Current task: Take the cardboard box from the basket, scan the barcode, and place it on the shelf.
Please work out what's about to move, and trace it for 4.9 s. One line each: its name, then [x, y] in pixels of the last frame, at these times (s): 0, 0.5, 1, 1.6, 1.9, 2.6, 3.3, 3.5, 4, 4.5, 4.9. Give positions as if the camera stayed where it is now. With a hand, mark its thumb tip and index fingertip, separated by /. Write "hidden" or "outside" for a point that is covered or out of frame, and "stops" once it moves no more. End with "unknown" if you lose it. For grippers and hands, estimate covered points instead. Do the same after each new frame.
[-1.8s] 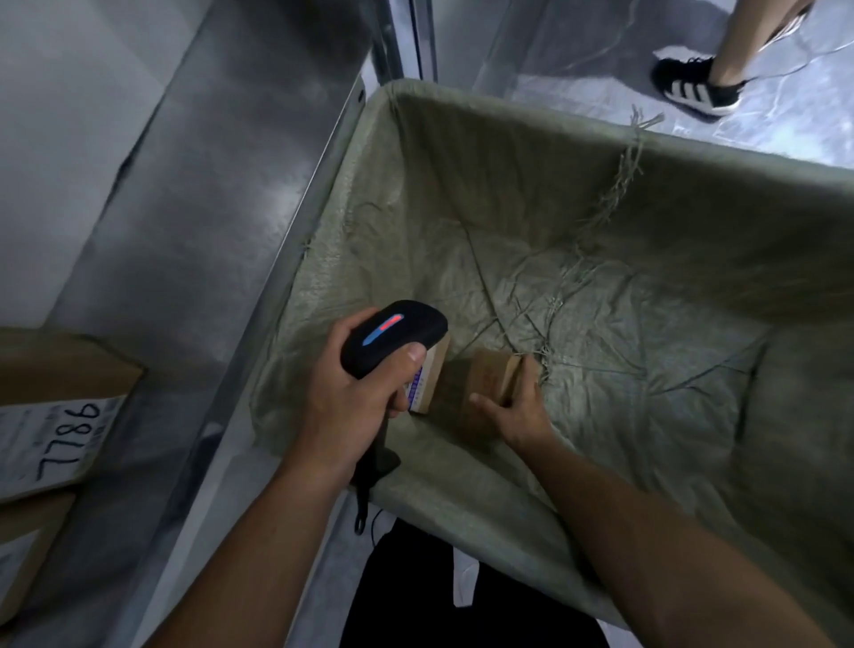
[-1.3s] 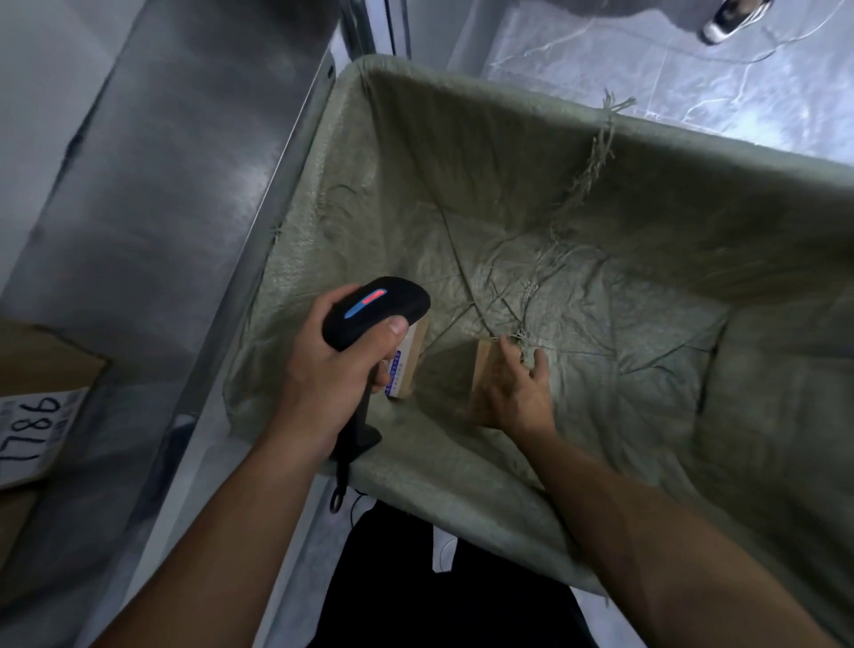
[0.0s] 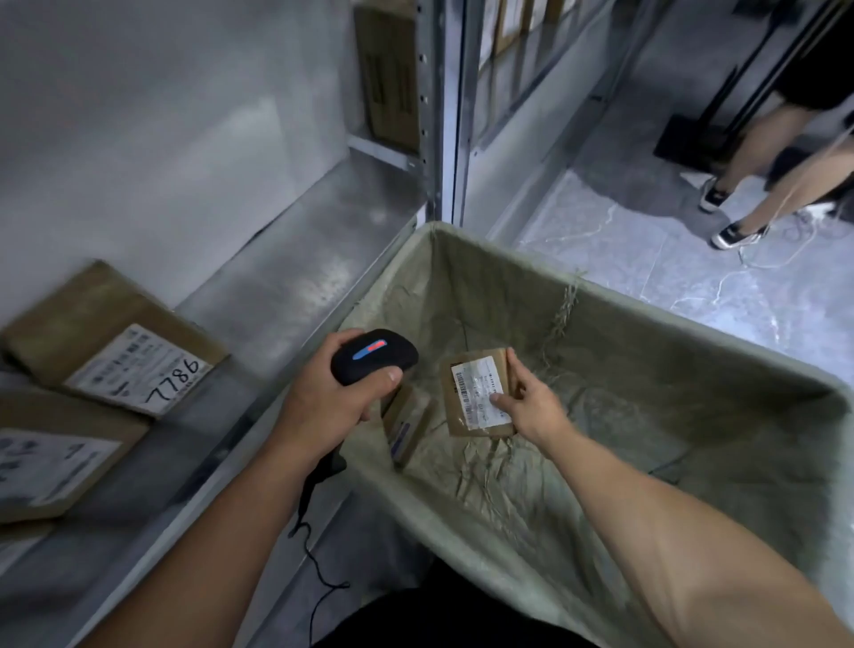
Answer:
black barcode scanner: [374, 355] [319, 405] [240, 525] [188, 627] [191, 638] [105, 595] outside outside outside outside outside
small brown box with white barcode label: [479, 393] [426, 346] [407, 365] [399, 390] [396, 393] [332, 370] [230, 296] [217, 286] [210, 275] [200, 274] [197, 272]
left hand: [401, 371]/[374, 333] [346, 445]/[319, 370] [272, 589]/[254, 473] outside/[205, 542] outside/[218, 551] outside/[108, 524] outside [1, 441]/outside [16, 393]/outside [27, 392]/outside [22, 399]/outside
right hand: [490, 401]/[507, 353] [437, 347]/[439, 279] [425, 372]/[426, 287] [420, 390]/[426, 309] [420, 391]/[424, 312] [349, 381]/[373, 284] [256, 300]/[243, 218] [244, 285]/[223, 211] [229, 288]/[224, 229] [219, 288]/[202, 241] [216, 288]/[208, 253]

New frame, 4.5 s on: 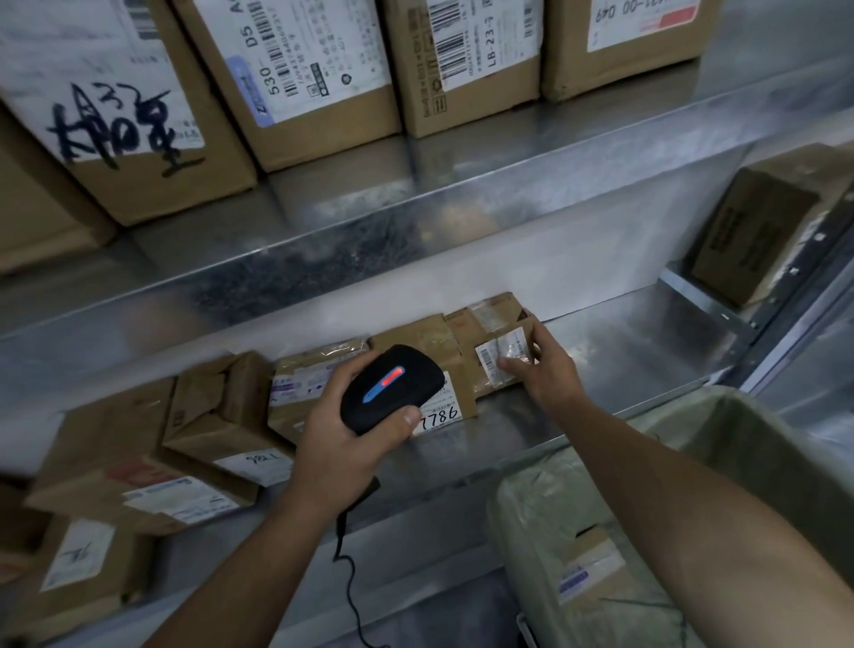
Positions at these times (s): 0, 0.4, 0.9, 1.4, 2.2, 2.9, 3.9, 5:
black barcode scanner: [391, 387] [389, 390] [405, 401] [449, 466] [579, 494] [597, 489] [590, 486] [560, 517]
slim box with handwritten label and blue tape: [591, 569] [591, 569] [591, 569] [591, 569] [591, 569] [599, 574] [616, 614] [666, 581]
left hand: [414, 413]/[384, 356] [412, 418]/[382, 359] [428, 432]/[403, 368] [458, 507]/[459, 427] [600, 530]/[578, 460] [613, 512]/[596, 465] [608, 506]/[588, 464] [582, 555]/[570, 494]
right hand: [502, 364]/[510, 323] [498, 362]/[506, 333] [522, 375]/[550, 330] [589, 480]/[629, 444] [588, 561]/[612, 549] [576, 557]/[636, 573] [608, 614]/[671, 619] [670, 613]/[730, 570]

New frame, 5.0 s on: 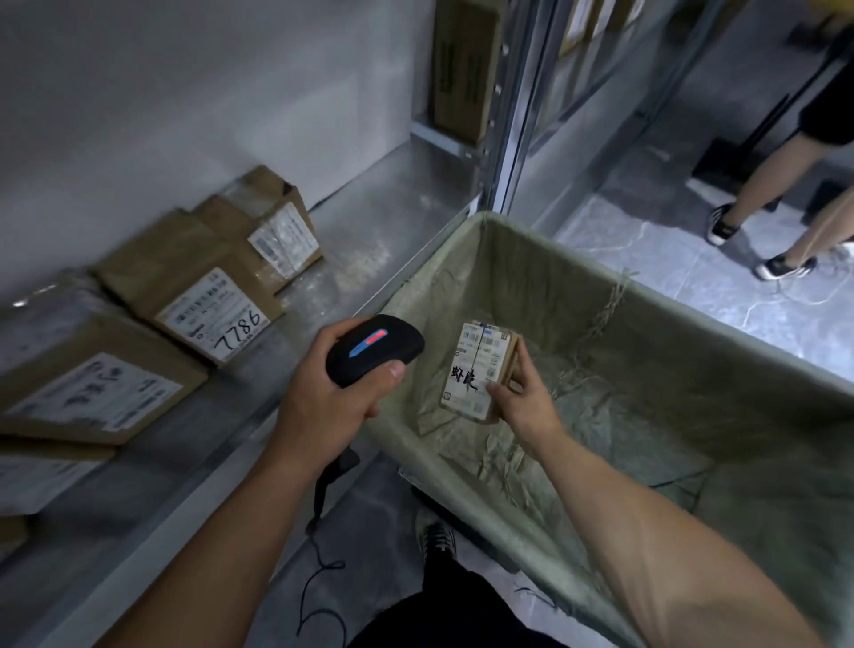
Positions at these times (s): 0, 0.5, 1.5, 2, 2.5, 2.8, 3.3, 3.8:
black barcode scanner: [374, 349] [285, 469] outside [167, 623] [181, 558] [183, 549] [175, 458] [181, 305]
slim box with handwritten label and blue tape: [480, 371] [449, 378] [409, 430] [435, 420] [436, 405] [428, 399] [404, 337] [366, 240]
left hand: [400, 368]/[377, 326] [316, 522]/[293, 419] outside/[214, 566] outside/[174, 550] [193, 624]/[204, 486] [202, 607]/[205, 482] [208, 483]/[184, 412] [226, 310]/[171, 273]
right hand: [488, 391]/[515, 342] [467, 387]/[492, 319] [448, 410]/[437, 322] [469, 413]/[490, 306] [461, 402]/[522, 294] [454, 401]/[511, 295] [425, 345]/[468, 254] [392, 256]/[392, 183]

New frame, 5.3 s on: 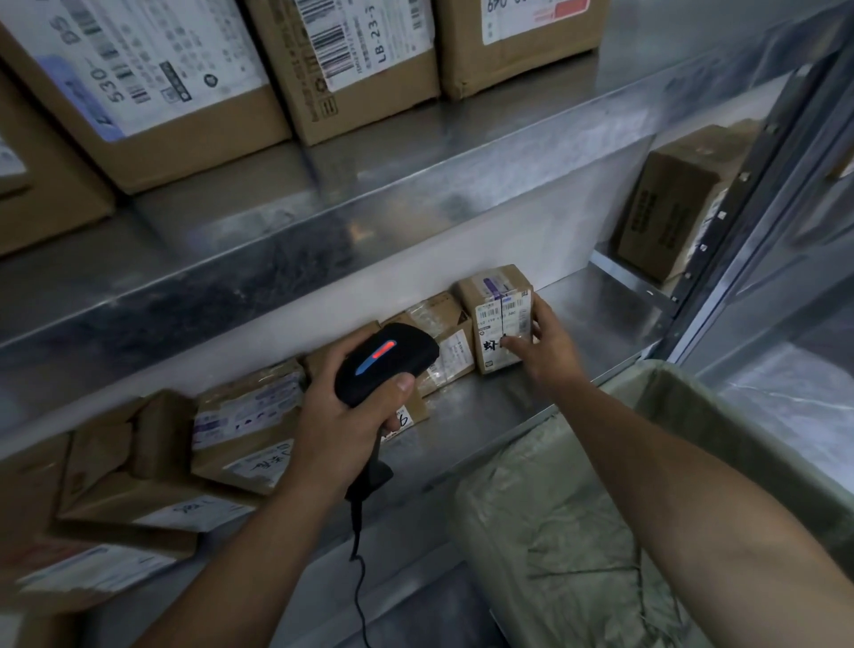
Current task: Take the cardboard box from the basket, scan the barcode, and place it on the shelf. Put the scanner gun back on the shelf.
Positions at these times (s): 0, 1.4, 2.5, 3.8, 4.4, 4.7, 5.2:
black barcode scanner: [384, 363] [380, 456] outside outside outside outside outside
left hand: [405, 380]/[382, 335] [410, 481]/[377, 423] outside outside outside outside outside
right hand: [506, 343]/[517, 299] [520, 379]/[550, 332] outside outside outside outside outside

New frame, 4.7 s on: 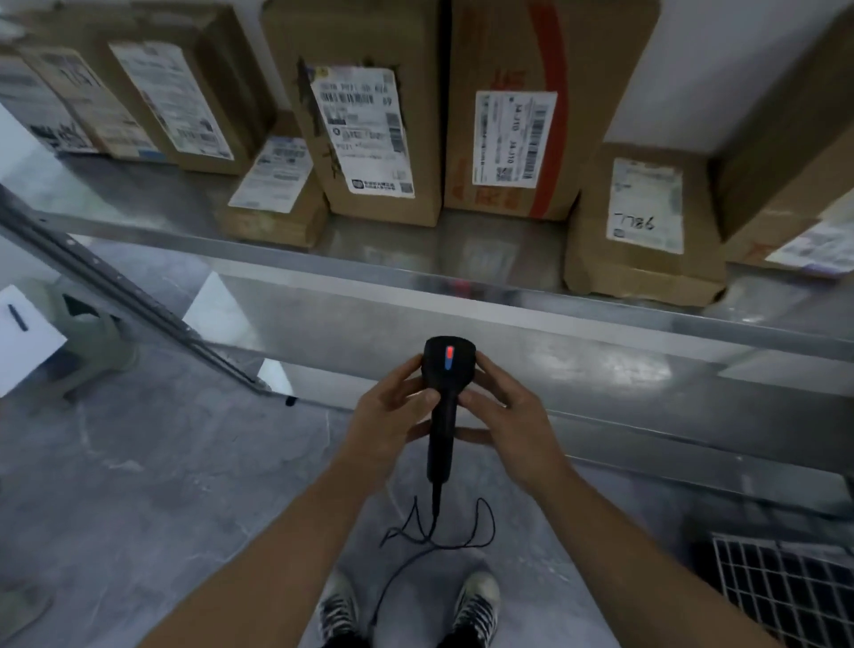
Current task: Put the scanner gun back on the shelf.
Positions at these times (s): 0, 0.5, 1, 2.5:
black barcode scanner: [448, 365] [438, 330] [436, 318] [438, 321]
left hand: [435, 394]/[427, 358] [430, 350]/[428, 322] [430, 333]/[428, 307] [438, 336]/[437, 317]
right hand: [461, 389]/[467, 349] [443, 348]/[449, 323] [436, 335]/[442, 317] [436, 341]/[454, 307]

